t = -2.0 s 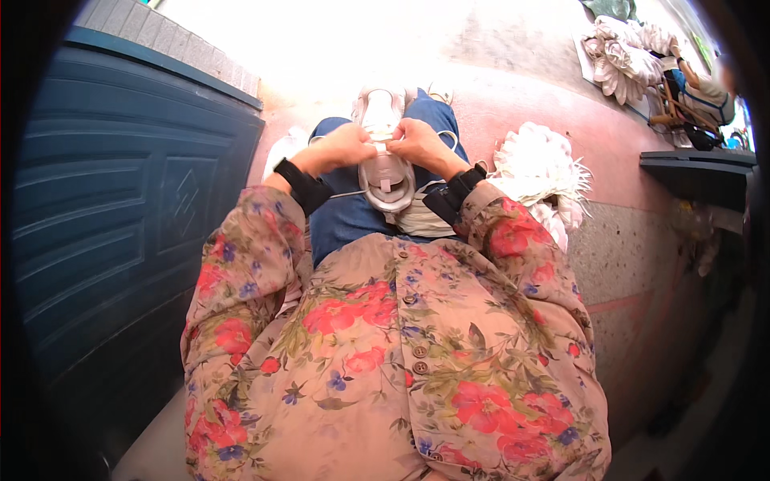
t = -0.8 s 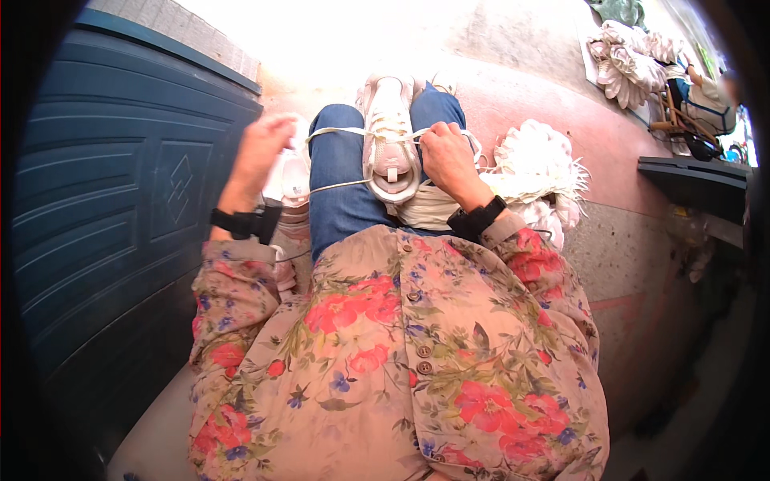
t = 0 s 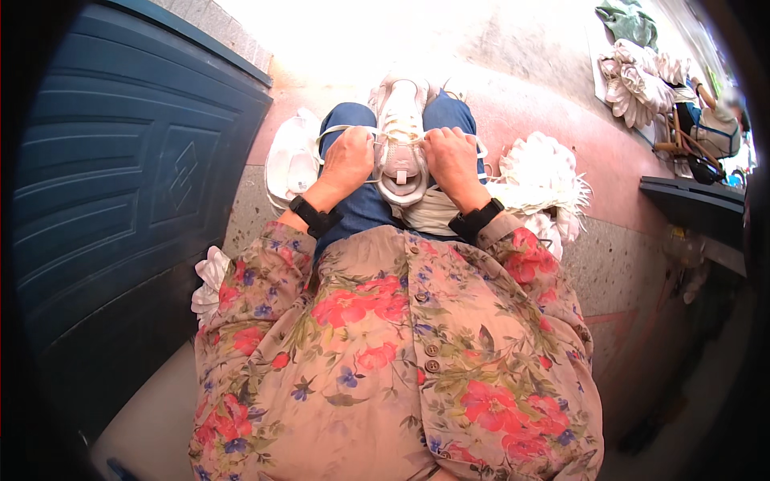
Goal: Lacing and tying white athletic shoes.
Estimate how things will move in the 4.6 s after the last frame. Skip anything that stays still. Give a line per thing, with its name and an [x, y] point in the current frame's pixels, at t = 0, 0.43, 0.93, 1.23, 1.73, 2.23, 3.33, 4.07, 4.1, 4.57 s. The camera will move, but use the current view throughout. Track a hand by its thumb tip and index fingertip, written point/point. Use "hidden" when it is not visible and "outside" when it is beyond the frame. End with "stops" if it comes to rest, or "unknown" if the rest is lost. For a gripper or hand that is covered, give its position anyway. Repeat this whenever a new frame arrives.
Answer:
white shoelace: [399, 135] [400, 133] [402, 131] [414, 137] [410, 120] [519, 125] [387, 131] [465, 68] [468, 67] [397, 136]
left hand: [369, 139]/[365, 139] [371, 135]/[366, 138] [386, 150]/[379, 151] [414, 114]/[413, 104] [419, 96]/[411, 84] [431, 133]/[423, 108] [355, 133]/[352, 125] [435, 137]/[443, 132] [430, 119]/[437, 120] [290, 93]/[294, 99]
right hand: [428, 146]/[431, 147] [424, 145]/[431, 147] [422, 155]/[429, 150] [425, 156]/[425, 148] [422, 148]/[423, 149] [625, 90]/[630, 87] [390, 151]/[393, 148] [543, 55]/[513, 43] [547, 46]/[520, 34] [445, 153]/[440, 149]

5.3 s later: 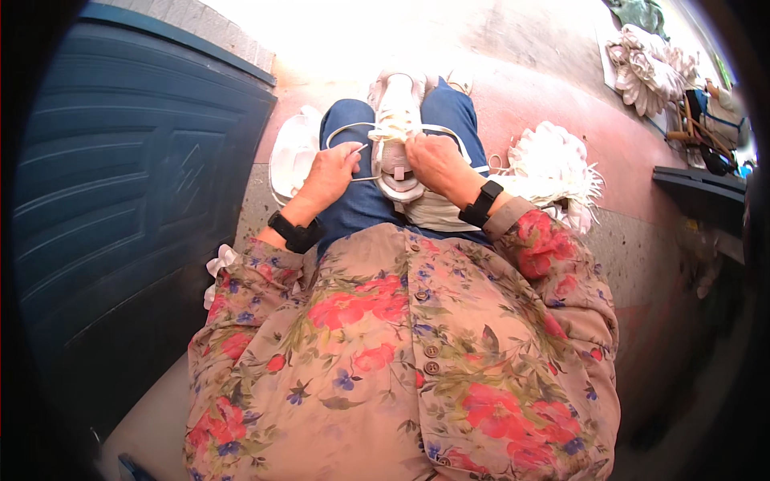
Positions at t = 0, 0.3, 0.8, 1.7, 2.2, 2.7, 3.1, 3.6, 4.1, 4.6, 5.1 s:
white shoelace: [393, 131] [394, 132] [394, 129] [400, 130] [395, 125] [402, 126] [409, 115] [403, 131] stops
white athletic shoe: [295, 154] [295, 154] [295, 154] [295, 154] [295, 154] [295, 154] [295, 154] [295, 154] [298, 164] [258, 143] [342, 83]
left hand: [357, 154]/[358, 150] [365, 151]/[362, 151] [365, 152]/[362, 156] [378, 152]/[380, 151] [371, 149]/[370, 147] [395, 131]/[391, 130] [406, 100]/[408, 102] [285, 141]/[275, 131] [281, 162]/[276, 163] [227, 132]/[226, 142] [288, 128]/[296, 131]
right hand: [416, 153]/[418, 151] [428, 151]/[427, 150] [425, 148]/[432, 150] [424, 150]/[430, 152] [426, 150]/[424, 143] [419, 135]/[417, 133] [418, 95]/[418, 95] [464, 161]/[463, 155] [558, 128]/[552, 123] [508, 125]/[493, 131] [325, 141]/[328, 131]

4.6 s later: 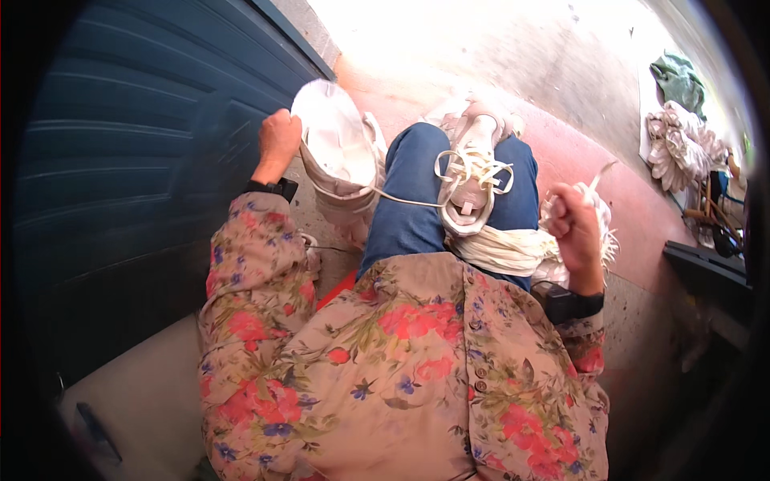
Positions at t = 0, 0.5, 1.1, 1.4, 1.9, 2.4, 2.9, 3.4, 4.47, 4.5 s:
white athletic shoe: [334, 136] [447, 112] [483, 162] [481, 162] [473, 167] [463, 156] [465, 154] [470, 169] [458, 181] [458, 182]
white shoelace: hidden hidden hidden hidden hidden [596, 180] [480, 163] [496, 172] [501, 194] [501, 194]
left hand: [299, 114]/[294, 123] [364, 130]/[369, 135] [423, 203]/[431, 176] [458, 200]/[467, 186] [442, 225]/[452, 214] [446, 211]/[456, 200] [444, 163]/[435, 156] [469, 177]/[455, 184] [474, 150]/[466, 144] [474, 151]/[466, 145]
right hand: [570, 190]/[556, 192] [409, 157]/[410, 147] [524, 174]/[512, 167] [552, 188]/[539, 186] [481, 201]/[468, 193] [554, 171]/[550, 167] [489, 180]/[498, 170] [500, 181]/[502, 183] [500, 148]/[493, 146] [499, 150]/[493, 148]

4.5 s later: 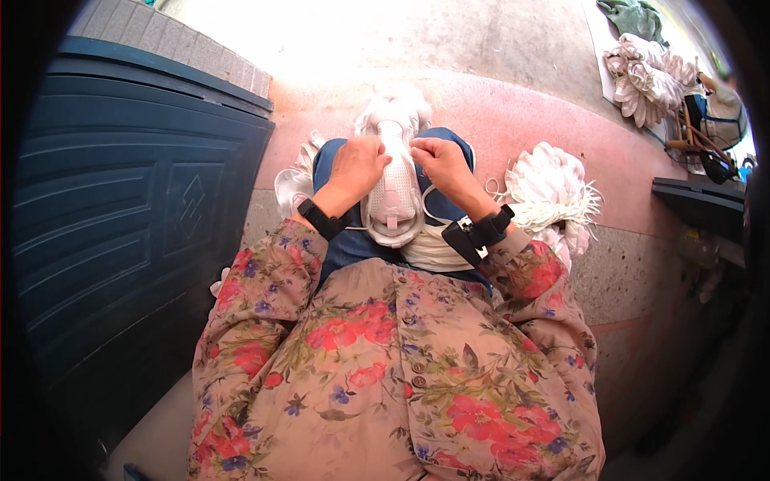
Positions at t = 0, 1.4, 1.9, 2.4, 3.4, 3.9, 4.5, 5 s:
white shoelace: [427, 195] [383, 158] [384, 161] [394, 155] [396, 158] [388, 160] [400, 163] [416, 177]
left hand: [388, 159]/[379, 155] [376, 165]/[372, 158] [137, 195]/[144, 195] [103, 214]/[105, 207] [395, 159]/[401, 166] [370, 148]/[370, 138] [398, 171]/[388, 171] [372, 174]/[374, 172]
right hand: [412, 151]/[408, 149] [395, 160]/[387, 149] [530, 186]/[524, 173] [720, 214]/[722, 189] [419, 160]/[414, 162] [403, 169]/[409, 159] [409, 174]/[410, 165] [483, 205]/[475, 199]

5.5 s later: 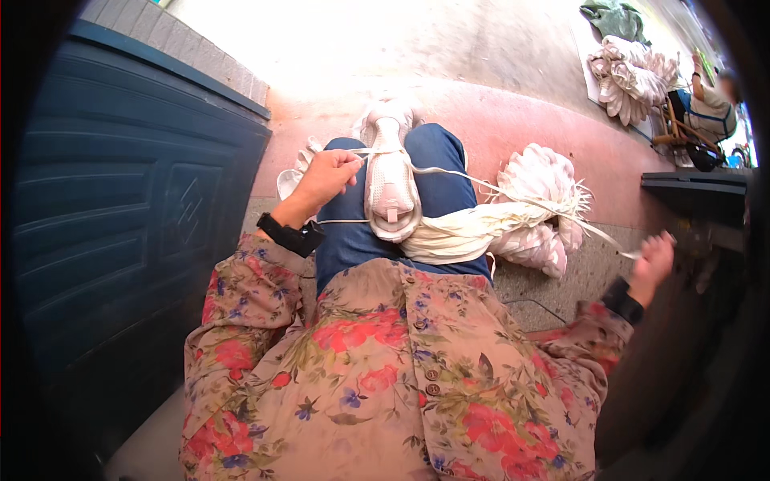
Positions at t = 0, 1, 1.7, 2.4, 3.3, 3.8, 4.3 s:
white athletic shoe: [391, 183] [395, 184] [391, 185] [391, 162] [393, 178] stops
white shoelace: [415, 168] [385, 152] [378, 157] [410, 159] [424, 177] [488, 128] [443, 97]
left hand: [356, 164]/[360, 168] [375, 157]/[372, 156] [371, 163]/[373, 154] [456, 200]/[464, 197] [378, 149]/[373, 143] [388, 147]/[389, 141] [377, 143]/[381, 132]
right hand: [662, 233]/[663, 233] [396, 153]/[402, 162] [383, 164]/[387, 164] [445, 153]/[435, 160] [447, 146]/[431, 148] unknown

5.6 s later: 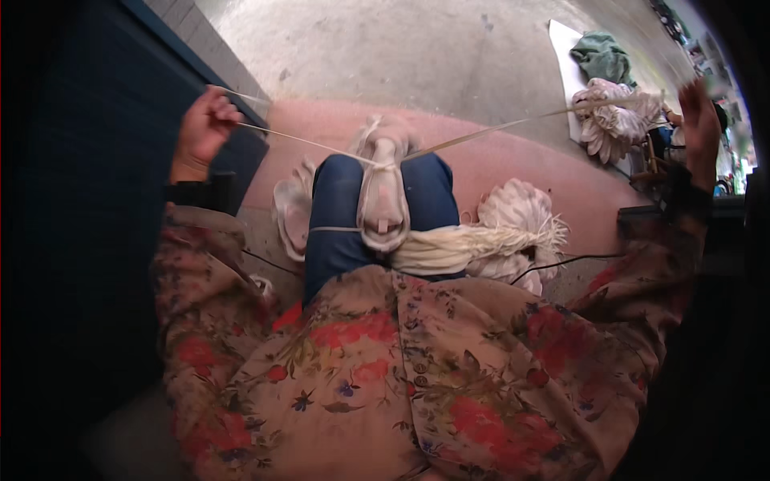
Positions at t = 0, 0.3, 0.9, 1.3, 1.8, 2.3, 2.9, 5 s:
white athletic shoe: [384, 195] [372, 207] stops
white shoelace: [387, 164] [370, 182] [379, 185] [377, 188] [377, 189] [379, 187] [383, 190] [391, 185]
left hand: [227, 89]/[226, 105] [133, 189]/[132, 199] [355, 198]/[356, 199] [354, 191]/[352, 193] [354, 192]/[350, 195] [364, 194]/[356, 192] [364, 190]/[362, 188] [353, 176]/[355, 171]
right hand: [694, 82]/[686, 78] [609, 172]/[608, 163] [407, 194]/[407, 193] [403, 195]/[401, 193] [399, 196]/[400, 196] [405, 197]/[404, 195] [405, 200]/[406, 201] [503, 116]/[506, 132]

